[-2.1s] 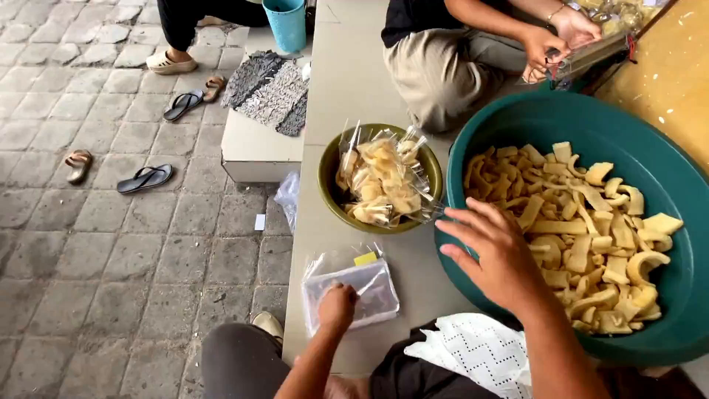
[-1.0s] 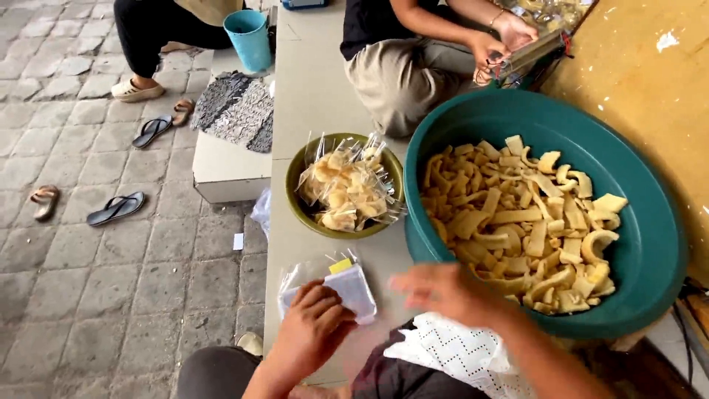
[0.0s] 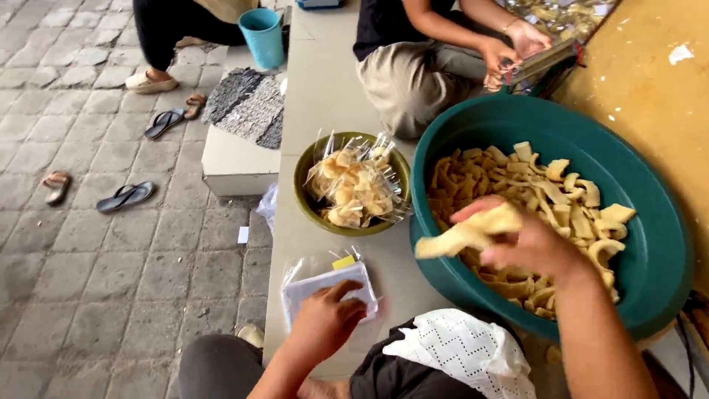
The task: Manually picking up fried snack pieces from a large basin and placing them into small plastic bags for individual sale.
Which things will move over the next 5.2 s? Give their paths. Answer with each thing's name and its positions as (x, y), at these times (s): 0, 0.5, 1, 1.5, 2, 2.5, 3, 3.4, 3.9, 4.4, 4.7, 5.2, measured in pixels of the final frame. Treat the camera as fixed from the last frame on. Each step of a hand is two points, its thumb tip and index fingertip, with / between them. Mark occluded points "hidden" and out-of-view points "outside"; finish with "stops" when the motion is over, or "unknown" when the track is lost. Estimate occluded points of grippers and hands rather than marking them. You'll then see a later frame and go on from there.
small clear plastic bag: (360, 327) (356, 336) (363, 334) (371, 339) (360, 315) (362, 317) (368, 328) (356, 317) (350, 299) (359, 310) (362, 320) (357, 316)
bunch of fried snack strips: (468, 233) (381, 287) (380, 275) (384, 279) (364, 269) (363, 282) (364, 333) (353, 317) (344, 305) (348, 314) (349, 322) (343, 327)
long curved fried snack piece: hidden hidden hidden hidden hidden hidden hidden hidden (491, 219) (390, 266) (393, 284) (378, 297)
left hand: (363, 309)/(360, 313) (359, 319)/(361, 323) (363, 312)/(365, 314) (360, 313)/(363, 311) (352, 305)/(352, 305) (354, 312)/(357, 315) (369, 320)/(373, 317) (360, 337)/(367, 313) (356, 328)/(351, 274) (361, 335)/(359, 276) (361, 339)/(367, 289) (352, 331)/(359, 307)
right hand: (480, 258)/(459, 223) (399, 293)/(359, 276) (369, 281)/(352, 268) (384, 302)/(362, 282) (377, 282)/(362, 237) (380, 291)/(357, 273) (364, 326)/(365, 319) (439, 212)/(439, 216) (492, 230)/(480, 208) (390, 249)/(368, 226) (391, 262)/(365, 245) (383, 289)/(363, 270)

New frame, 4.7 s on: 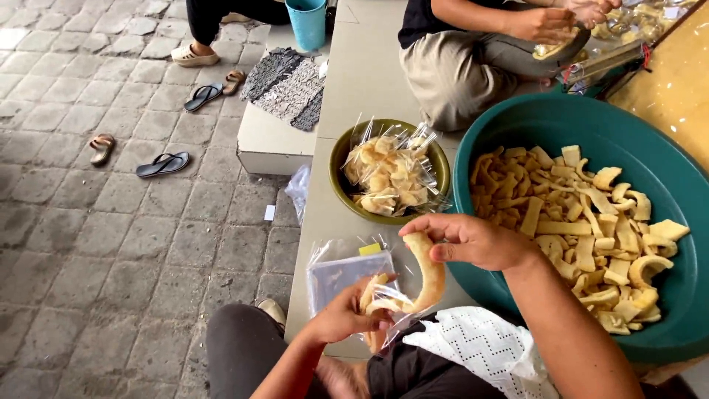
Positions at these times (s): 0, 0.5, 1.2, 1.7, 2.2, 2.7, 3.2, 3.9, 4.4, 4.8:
white eyelet cloth: (485, 348) (485, 348) (485, 348) (485, 348) (485, 348) (485, 348) (485, 348) (468, 336) (472, 333) (472, 329)
small clear plastic bag: (382, 308) (379, 302) (380, 332) (371, 334) (384, 303) (380, 208) (393, 176) (398, 172) stops
bunch of fried snack strips: (377, 308) (371, 311) (370, 340) (367, 345) (378, 308) (376, 219) hidden hidden hidden hidden
long curved fried snack piece: (430, 275) (412, 287) (393, 324) (376, 313) (387, 294) (385, 205) hidden hidden hidden hidden
left hand: (388, 326)/(397, 278) (380, 316)/(388, 295) (383, 339)/(388, 316) (361, 344)/(380, 292) (383, 326)/(387, 269) (325, 287)/(304, 249) (359, 312)/(357, 297) (361, 297)/(357, 299) (370, 298)/(358, 297) (356, 286)/(352, 297)
right hand: (431, 253)/(403, 234) (418, 279)/(398, 258) (386, 297)/(386, 295) (541, 238)/(522, 236) (429, 268)/(421, 242) (411, 195)/(405, 197) (431, 178)/(431, 167) (482, 355)/(491, 328) (502, 344)/(506, 357) (475, 362)/(483, 339)

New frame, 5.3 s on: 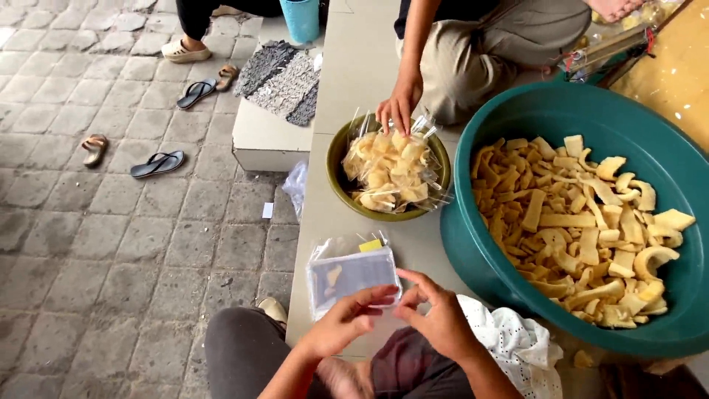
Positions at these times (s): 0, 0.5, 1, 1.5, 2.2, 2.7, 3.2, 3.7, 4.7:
large teal basin: (596, 217) (596, 217) (596, 217) (596, 217) (582, 214) (577, 222) (609, 227) stops
small clear plastic bag: (393, 327) (423, 338) (370, 320) (385, 311) (396, 326) (388, 328) (356, 334) (371, 337) (392, 305)
bunch of fried snack strips: hidden hidden hidden hidden hidden hidden hidden (567, 231) (398, 287)
left hand: (372, 321)/(392, 289) (424, 353)/(435, 343) (347, 315)/(346, 319) (373, 309)/(366, 306) (391, 315)/(387, 314) (378, 316)/(374, 314) (332, 321)/(330, 317) (357, 327)/(357, 323) (389, 307)/(391, 312)
right hand: (393, 313)/(395, 271) (439, 332)/(438, 336) (664, 200)/(701, 219) (677, 187)/(680, 206) (568, 221)/(552, 196) (690, 289)/(694, 262) (594, 192)/(623, 196) (559, 229)/(545, 204) (455, 298)/(410, 282)

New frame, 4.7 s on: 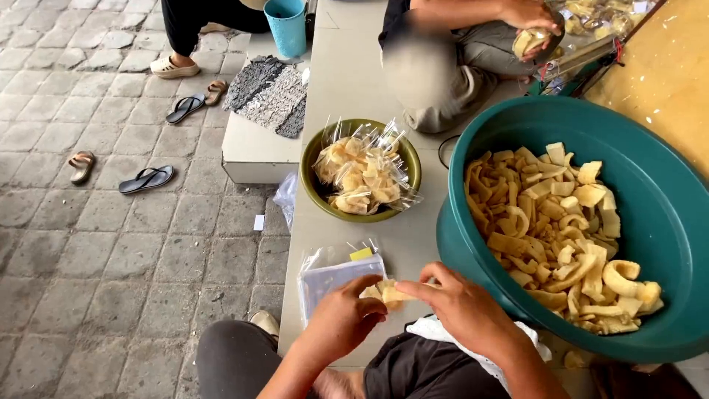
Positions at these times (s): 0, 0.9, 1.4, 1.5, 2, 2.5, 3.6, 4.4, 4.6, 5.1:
small clear plastic bag: (382, 310) (385, 328) (395, 345) (398, 347) (394, 343) (391, 355) (384, 312) (376, 303) (378, 299) (386, 326)
bunch of fried snack strips: (388, 292) (383, 338) (395, 349) (396, 350) (392, 345) (389, 357) (384, 323) (372, 303) (371, 301) (385, 340)
curled fried snack piece: hidden hidden hidden hidden hidden hidden (421, 287) (400, 298) (389, 300) (389, 320)
left hand: (379, 312)/(382, 317) (390, 318)/(392, 322) (387, 375)/(400, 359) (388, 371)/(394, 365) (384, 361)/(389, 306) (392, 376)/(401, 316) (400, 344)/(380, 284) (396, 323)/(368, 269) (394, 321)/(369, 269) (397, 343)/(398, 297)
right hand: (443, 300)/(399, 286) (397, 298)/(381, 293) (439, 308)/(430, 297) (440, 312)/(439, 299) (433, 323)/(424, 304) (428, 316)/(405, 297) (427, 273)/(410, 245) (406, 279)/(404, 265) (399, 290)/(398, 279) (396, 298)/(393, 294)

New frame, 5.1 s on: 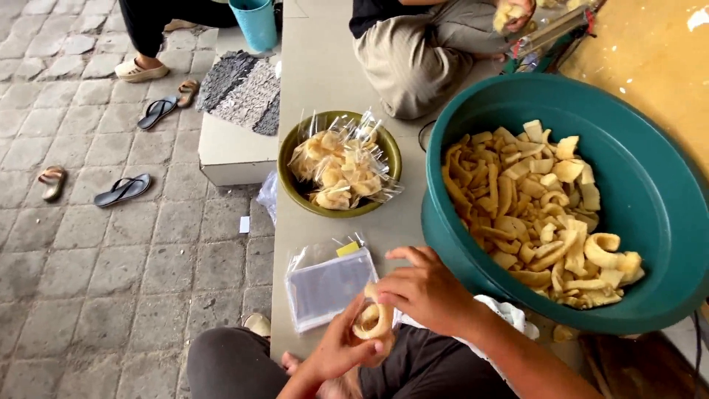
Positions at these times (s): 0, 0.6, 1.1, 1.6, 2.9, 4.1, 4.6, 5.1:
small clear plastic bag: (372, 324) (358, 324) (370, 317) (364, 308) (380, 309) (349, 175) stops
small clear plastic bag: hidden hidden hidden hidden hidden (339, 288) (368, 311) (365, 315)
curled fried snack piece: (374, 318) (348, 301) (370, 305) (363, 315) hidden hidden hidden hidden
small fried snack piece: hidden hidden (458, 227) (366, 284) hidden hidden hidden hidden
left hand: (384, 341)/(383, 293) (345, 348)/(353, 283) (375, 349)/(367, 282) (378, 342)/(367, 271) (367, 152)/(367, 150) (353, 299)/(341, 292) (364, 310)/(363, 318) (367, 300)/(364, 302)
right hand: (379, 296)/(376, 291) (540, 248)/(521, 231) (465, 249)/(453, 216) (381, 344)/(363, 304) (390, 313)/(397, 314) (385, 280)/(380, 264) (394, 305)/(412, 248) (381, 311)/(368, 299)

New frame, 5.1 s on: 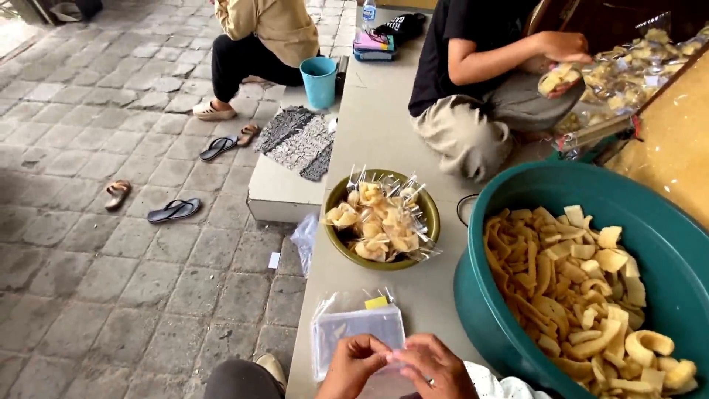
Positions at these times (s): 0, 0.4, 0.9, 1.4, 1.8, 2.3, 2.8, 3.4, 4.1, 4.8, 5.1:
small clear plastic bag: (390, 371) (420, 389) (394, 388) (376, 367) (365, 353) (396, 380) (388, 384) (392, 386) (387, 379) (400, 359) (400, 361)
handful of flat fried snack strips: hidden hidden hidden hidden hidden (573, 255) (569, 258) (535, 278) (544, 284) (435, 335) (422, 334)
left hand: (395, 355)/(391, 357) (419, 391)/(415, 387) (381, 375)/(372, 376) (366, 359)/(359, 360) (358, 355)/(355, 359) (381, 366)/(378, 368) (379, 370)/(380, 367) (378, 373)/(379, 370) (383, 358)/(381, 359) (405, 348)/(402, 355) (405, 344)/(404, 353)
right hand: (406, 370)/(396, 354) (430, 385)/(431, 396) (514, 288)/(514, 255) (490, 239)/(499, 215) (497, 242)/(505, 209) (571, 262)/(581, 221) (565, 263)/(573, 234) (538, 291)/(540, 252) (559, 316)/(543, 272) (466, 351)/(434, 330) (461, 339)/(436, 331)

